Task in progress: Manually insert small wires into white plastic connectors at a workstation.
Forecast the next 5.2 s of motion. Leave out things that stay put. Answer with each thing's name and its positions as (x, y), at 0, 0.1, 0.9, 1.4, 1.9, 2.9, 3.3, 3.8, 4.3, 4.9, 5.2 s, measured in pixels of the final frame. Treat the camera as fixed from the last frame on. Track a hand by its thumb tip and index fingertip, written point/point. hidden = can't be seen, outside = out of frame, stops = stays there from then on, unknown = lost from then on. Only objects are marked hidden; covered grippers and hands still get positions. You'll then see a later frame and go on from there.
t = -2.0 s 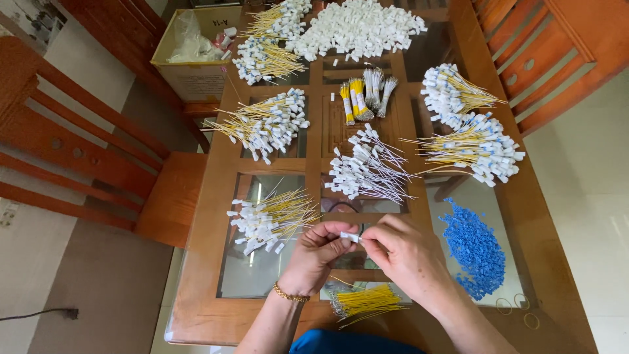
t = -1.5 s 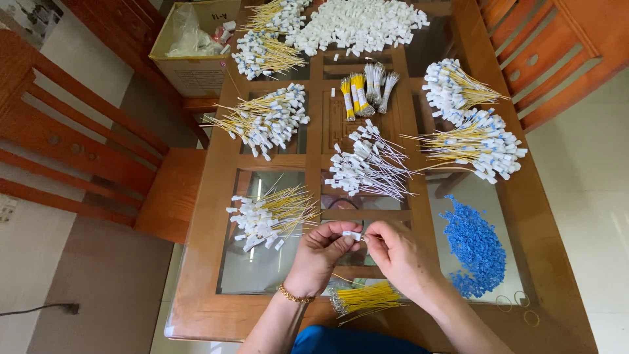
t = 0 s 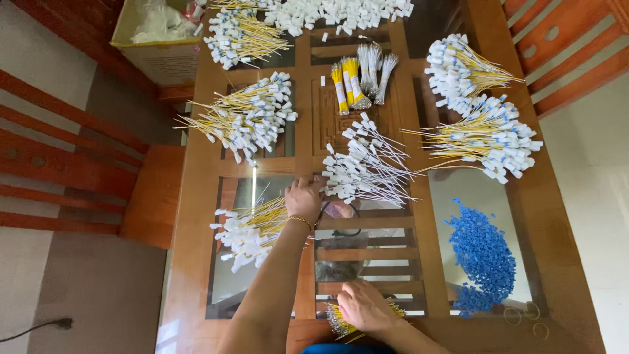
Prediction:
white connector with white wire: hidden hidden (355, 254) (364, 266) (360, 262) (359, 271) (252, 223) hidden hidden hidden hidden
yellow wire: hidden (336, 296) (374, 249) (390, 266) (388, 268) (374, 269) (276, 218) hidden hidden hidden hidden
white connector with white wire: hidden hidden hidden hidden hidden hidden hidden hidden (322, 242) (356, 265) (359, 265)
yellow wire: hidden hidden hidden hidden hidden hidden (392, 237) (378, 248) (385, 261) (382, 279) (384, 281)
left hand: (321, 193)/(318, 185) (320, 191)/(320, 186) (361, 256)/(361, 246) (364, 265)/(366, 263) (348, 262)/(356, 251) (350, 271)/(357, 262) (264, 229)/(268, 226) (321, 243)/(318, 233) (326, 248)/(327, 235) (343, 266)/(352, 249) (346, 267)/(353, 252)
right hand: (340, 302)/(345, 302) (345, 298)/(349, 298) (375, 255)/(372, 251) (378, 271)/(374, 268) (386, 274)/(384, 270) (372, 276)/(372, 274) (399, 249)/(390, 245) (382, 254)/(380, 250) (382, 270)/(381, 267) (387, 284)/(390, 288) (389, 285)/(391, 289)

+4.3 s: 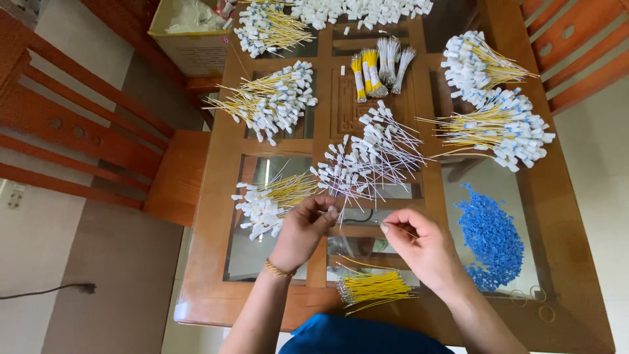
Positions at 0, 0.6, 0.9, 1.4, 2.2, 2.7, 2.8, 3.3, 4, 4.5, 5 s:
white connector with white wire: (329, 210) (360, 224) (363, 225) (362, 227) (361, 233) (258, 198) hidden hidden hidden hidden hidden
yellow wire: (387, 225) (383, 233) (385, 235) (383, 235) (371, 236) hidden hidden hidden hidden hidden hidden
yellow wire: hidden hidden hidden hidden hidden (347, 259) (346, 257) (370, 243) (409, 214) (407, 216) (394, 190)
left hand: (333, 216)/(334, 206) (348, 223)/(357, 209) (351, 226)/(358, 213) (351, 227)/(357, 214) (349, 233)/(354, 223) (266, 203)/(266, 198) (263, 206)/(262, 199) (315, 182)/(329, 169) (364, 179)/(368, 153) (348, 166)/(341, 157) (349, 176)/(350, 171)
right hand: (384, 234)/(383, 230) (388, 239)/(390, 240) (389, 240)/(392, 240) (385, 239)/(382, 234) (375, 237)/(376, 237) (357, 255)/(361, 253) (352, 257)/(357, 255) (379, 247)/(381, 248) (409, 219)/(409, 214) (408, 223)/(408, 220) (395, 195)/(398, 191)

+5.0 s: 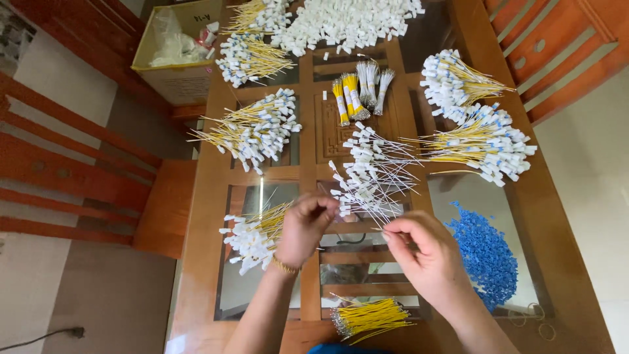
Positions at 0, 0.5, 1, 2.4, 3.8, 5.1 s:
white connector with white wire: (332, 208) (349, 254) (357, 265) (253, 232) hidden hidden
yellow wire: (383, 231) (369, 261) (369, 272) hidden hidden hidden
white connector with white wire: hidden hidden hidden hidden (348, 251) (356, 262)
left hand: (336, 213)/(336, 207) (337, 258)/(340, 248) (346, 268)/(348, 257) (264, 234)/(262, 226) (337, 255)/(344, 242) (344, 261)/(350, 252)
right hand: (385, 236)/(388, 233) (374, 265)/(374, 262) (374, 275)/(374, 274) (340, 298)/(347, 298) (371, 262)/(371, 259) (376, 273)/(378, 275)

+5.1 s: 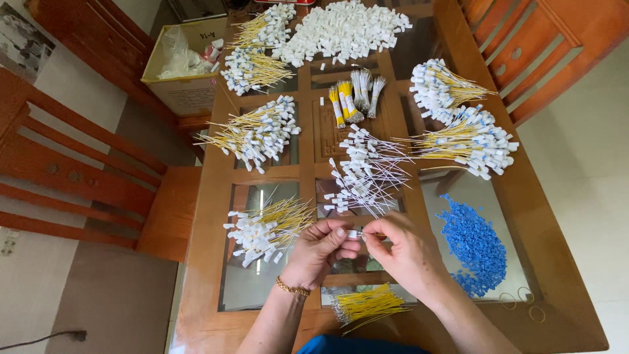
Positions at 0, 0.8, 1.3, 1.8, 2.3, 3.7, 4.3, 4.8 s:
white connector with white wire: (352, 234) (346, 255) (248, 223) hidden hidden hidden hidden hidden
yellow wire: (366, 235) (354, 257) hidden hidden hidden hidden hidden hidden
white connector with white wire: hidden hidden hidden hidden hidden (351, 230) (349, 241) (240, 218)
yellow wire: hidden hidden hidden (344, 260) (366, 238) (374, 229) (359, 239) hidden
left hand: (340, 233)/(346, 227) (336, 255)/(341, 249) (266, 232)/(263, 226) (322, 200)/(325, 193) (341, 192)/(341, 183) (339, 231)/(340, 220) (339, 240)/(341, 232) (256, 228)/(251, 220)
right hand: (369, 239)/(371, 239) (356, 255)/(358, 256) (347, 289)/(352, 283) (358, 264)/(357, 262) (369, 245)/(364, 241) (372, 234)/(374, 231) (361, 239)/(364, 242) (382, 226)/(379, 220)

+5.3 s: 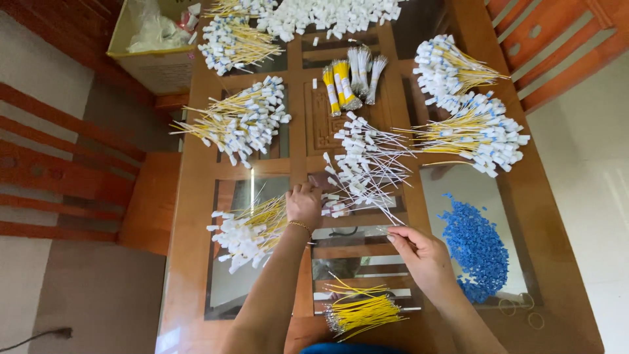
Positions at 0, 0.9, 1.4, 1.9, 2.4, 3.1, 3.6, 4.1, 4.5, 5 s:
white connector with white wire: hidden (348, 249) (356, 263) (358, 264) (340, 262) (339, 261) (317, 248) (231, 235) hidden hidden
yellow wire: (389, 230) (373, 259) (379, 272) (375, 268) (357, 267) (358, 263) (339, 254) hidden hidden hidden
yellow wire: hidden hidden hidden hidden hidden hidden hidden hidden (343, 284) (386, 248)
left hand: (318, 201)/(318, 192) (338, 253)/(347, 239) (348, 269)/(354, 254) (347, 268)/(354, 255) (333, 263)/(338, 254) (331, 262)/(336, 255) (308, 247)/(312, 241) (248, 243)/(247, 238) (322, 226)/(324, 217) (334, 210)/(332, 203)
right hand: (392, 242)/(388, 232) (380, 262)/(381, 264) (384, 274)/(386, 277) (377, 273)/(379, 274) (355, 268)/(356, 270) (351, 264)/(352, 265) (343, 258)/(344, 246) (349, 288)/(353, 286) (358, 290)/(360, 288) (383, 257)/(380, 254)

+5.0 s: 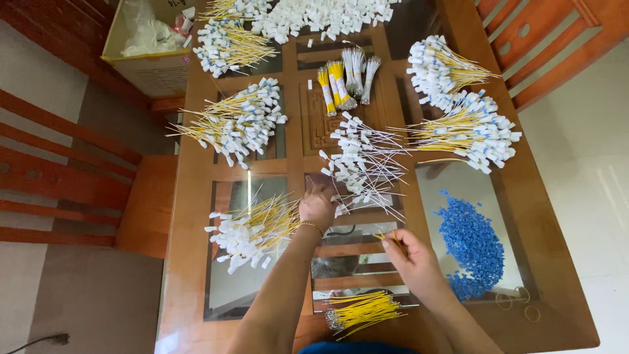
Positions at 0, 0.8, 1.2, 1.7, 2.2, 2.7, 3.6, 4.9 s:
white connector with white wire: hidden (343, 245) (349, 251) (352, 249) (318, 236) hidden hidden hidden
yellow wire: (387, 238) (370, 243) (373, 249) (374, 245) (343, 235) hidden hidden hidden
white connector with white wire: hidden hidden hidden hidden hidden hidden (340, 202) (360, 241)
yellow wire: hidden hidden hidden hidden hidden (389, 224) (376, 208) (383, 246)
left hand: (335, 204)/(332, 198) (333, 247)/(341, 238) (336, 249)/(345, 244) (340, 246)/(345, 243) (309, 232)/(313, 232) (287, 195)/(287, 185) (336, 203)/(342, 193) (349, 241)/(355, 233)
right hand: (384, 247)/(381, 244) (366, 252)/(362, 246) (372, 259)/(370, 254) (371, 252)/(369, 250) (368, 236)/(361, 235) (389, 232)/(387, 231) (371, 213)/(370, 209) (381, 252)/(379, 250)

